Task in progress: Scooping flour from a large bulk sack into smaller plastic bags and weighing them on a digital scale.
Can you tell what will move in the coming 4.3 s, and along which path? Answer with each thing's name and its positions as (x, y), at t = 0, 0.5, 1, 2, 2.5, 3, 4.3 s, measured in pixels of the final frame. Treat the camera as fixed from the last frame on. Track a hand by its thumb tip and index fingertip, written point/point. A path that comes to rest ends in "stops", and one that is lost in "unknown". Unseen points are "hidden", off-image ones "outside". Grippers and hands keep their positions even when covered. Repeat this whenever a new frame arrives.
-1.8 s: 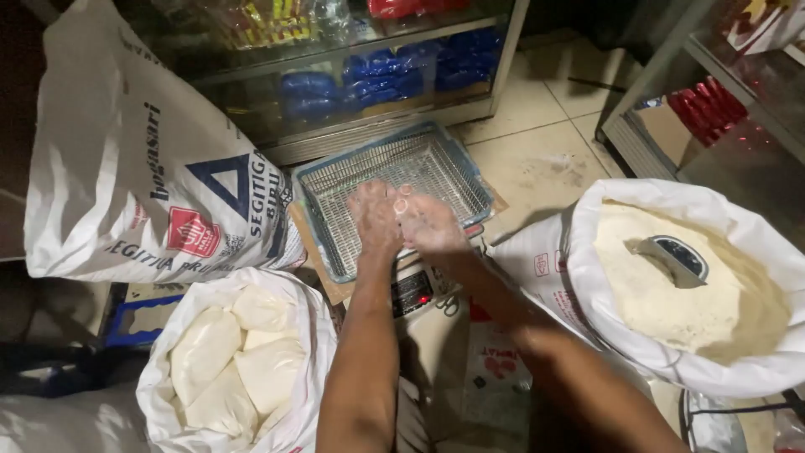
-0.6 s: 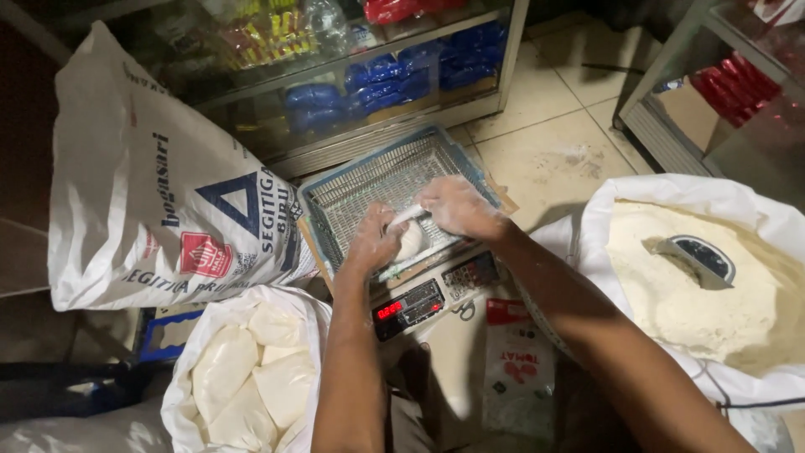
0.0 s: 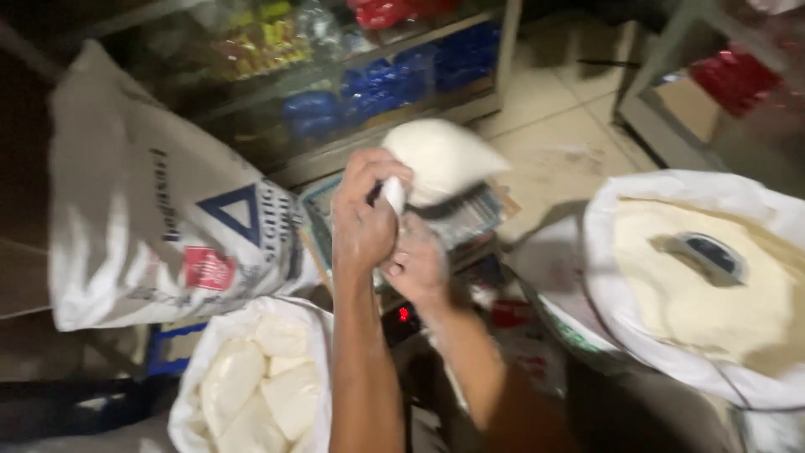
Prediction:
small plastic bag filled with flour: (438, 161) (400, 240) (393, 232) (387, 237) (397, 238) (391, 240) (400, 236)
left hand: (400, 177)/(409, 178) (359, 188)/(368, 194) (362, 213)/(368, 197) (368, 215)/(361, 201) (388, 211)/(372, 199) (379, 212)/(369, 205) (390, 220)/(393, 220)
right hand: (409, 224)/(402, 228) (383, 192)/(385, 196) (374, 202)/(372, 203) (381, 214)/(384, 196) (386, 210)/(391, 190) (376, 221)/(372, 211) (384, 220)/(387, 212)

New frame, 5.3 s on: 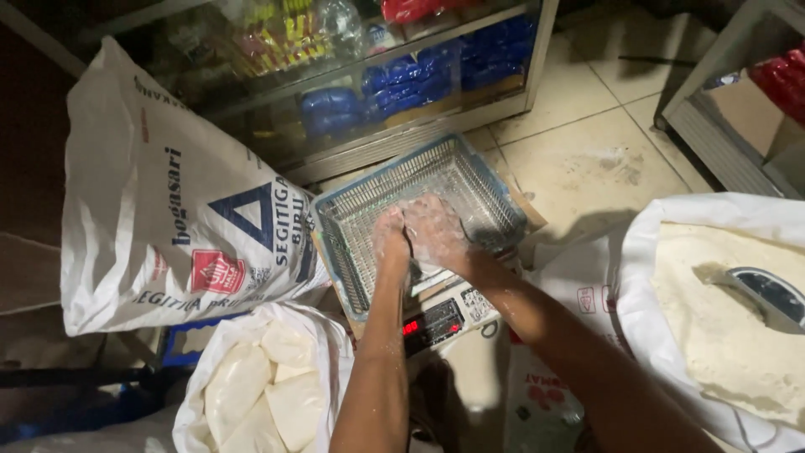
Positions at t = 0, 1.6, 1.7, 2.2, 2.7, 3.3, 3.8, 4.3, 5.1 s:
small plastic bag filled with flour: (424, 254) (426, 255) (433, 255) (429, 225) (377, 229) (246, 353) (244, 417) (257, 418) (272, 408)
white sack of packed flour bags: (264, 384) (264, 384) (264, 384) (264, 384) (264, 384) (264, 384) (264, 384) (259, 397) (263, 401)
left hand: (399, 218)/(407, 221) (411, 208)/(429, 225) (412, 218)/(428, 233) (391, 215)/(382, 222) (377, 220)/(363, 221) (239, 355)/(219, 325) (253, 423)/(237, 400) outside/(313, 450) outside
right hand: (407, 225)/(413, 222) (415, 214)/(419, 209) (412, 219)/(419, 205) (423, 188)/(414, 188) (387, 193)/(387, 182) (264, 318)/(264, 283) (273, 403)/(244, 381) (290, 394)/(238, 390) (318, 446)/(313, 434)

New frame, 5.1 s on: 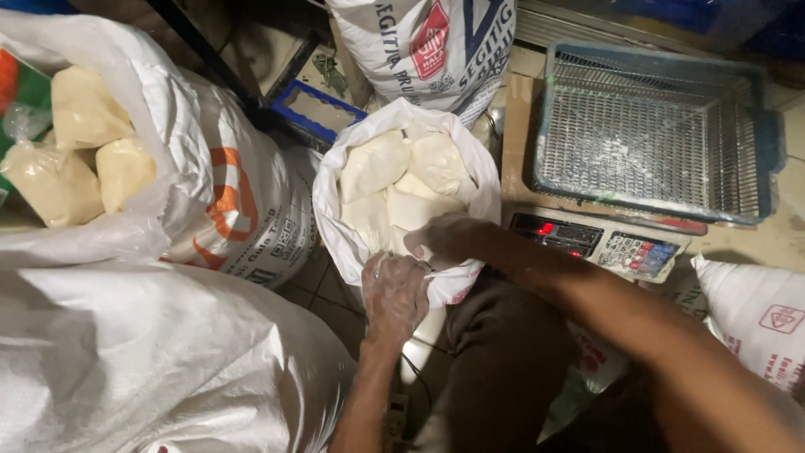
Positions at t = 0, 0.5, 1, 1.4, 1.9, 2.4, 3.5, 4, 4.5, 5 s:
white sack of packed flour bags: (407, 201) (404, 209) (400, 193) (404, 212) (409, 217) (396, 193) (390, 171) (409, 183) (404, 191) (437, 176)
left hand: (433, 274)/(426, 272) (347, 248)/(335, 249) (330, 215)/(302, 206) (353, 136)/(338, 140) (362, 121)/(360, 130) (329, 106)/(304, 90) (337, 236)/(309, 230) (479, 302)/(469, 272) (473, 258)/(421, 262) (652, 274)/(640, 236)
right hand: (427, 268)/(423, 256) (473, 213)/(469, 193) (471, 176)/(465, 156) (448, 140)/(454, 117) (443, 138)/(445, 134) (447, 98)/(448, 74) (476, 180)/(483, 172) (488, 199)/(503, 169) (456, 229)/(478, 176) (610, 264)/(618, 268)

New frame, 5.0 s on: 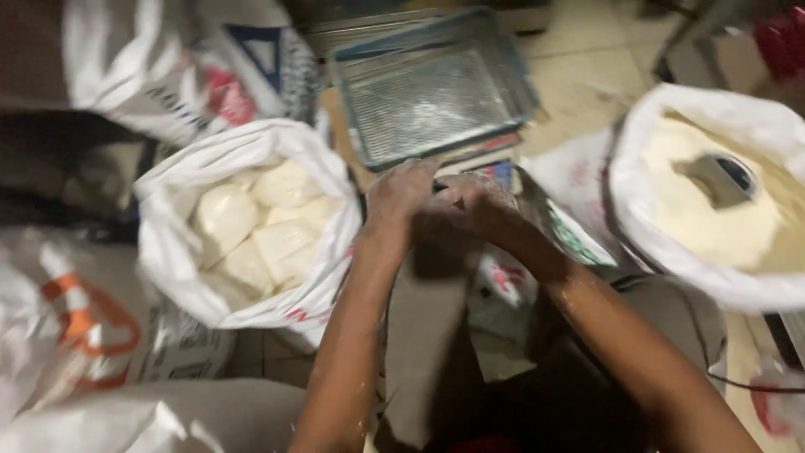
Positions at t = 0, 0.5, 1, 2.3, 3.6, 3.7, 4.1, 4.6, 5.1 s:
empty clear plastic bag: hidden hidden hidden hidden (742, 186) (755, 173) outside (783, 103) (747, 96)
left hand: (453, 193)/(435, 170) (571, 224)/(560, 210) (577, 198)/(575, 185) (581, 202)/(575, 184) (709, 165)/(712, 115) (714, 157)/(713, 105) (737, 138)/(718, 122) (776, 93)/(739, 112) (711, 111)/(683, 79)
right hand: (436, 200)/(448, 201) (523, 272)/(530, 274) (488, 312)/(494, 301) (512, 287)/(517, 280) outside outside outside (787, 108)/(800, 99) outside/(794, 124)

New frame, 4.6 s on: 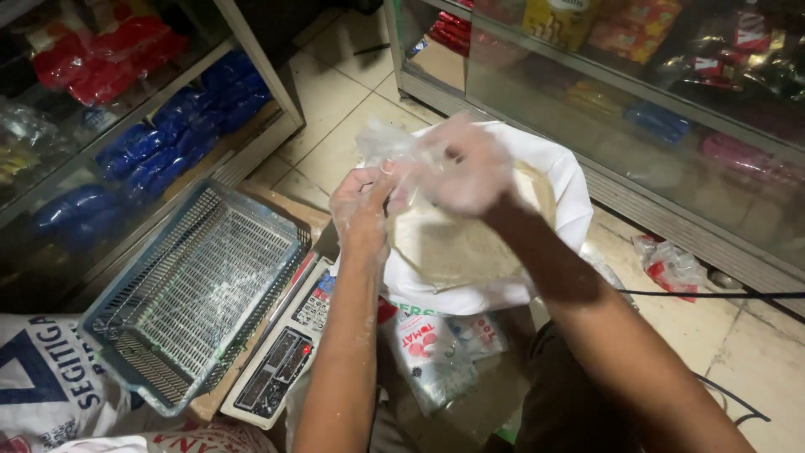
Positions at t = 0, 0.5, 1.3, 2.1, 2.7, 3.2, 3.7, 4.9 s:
empty clear plastic bag: (409, 154) (386, 161) (420, 151) (405, 178) (307, 138) (400, 125) (430, 124) (416, 134)
open bulk sack of loose flour: (481, 216) (481, 216) (481, 216) (481, 216) (481, 216) (466, 224) (465, 232) (467, 239)
left hand: (393, 156)/(390, 177) (381, 181)/(345, 170) (403, 167)/(396, 171) (397, 154)/(382, 154) (270, 172)/(297, 168) (371, 170)/(363, 168) (395, 171)/(387, 164) (389, 181)/(381, 175)
right hand: (415, 155)/(419, 140) (425, 156)/(427, 163) (448, 143)/(439, 125) (425, 163)/(427, 170) (512, 145)/(532, 118) (493, 146)/(505, 142) (481, 127)/(486, 139) (483, 138)/(488, 149)

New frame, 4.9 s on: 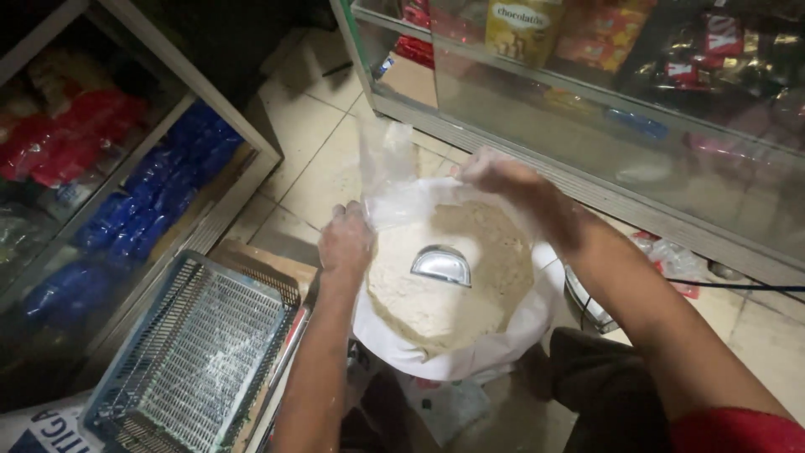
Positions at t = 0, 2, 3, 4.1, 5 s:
empty clear plastic bag: (387, 174) (313, 299) (326, 327) (326, 220) (303, 221)
open bulk sack of loose flour: (453, 277) (447, 328) (435, 286) (419, 291) (422, 282)
left hand: (366, 226)/(359, 220) (354, 311)/(373, 302) (416, 363)/(402, 354) (341, 274)/(336, 278) (309, 262)/(303, 257)
right hand: (456, 171)/(463, 181) (549, 289)/(523, 279) (472, 339)/(482, 322) (513, 242)/(505, 232) (439, 200)/(448, 191)

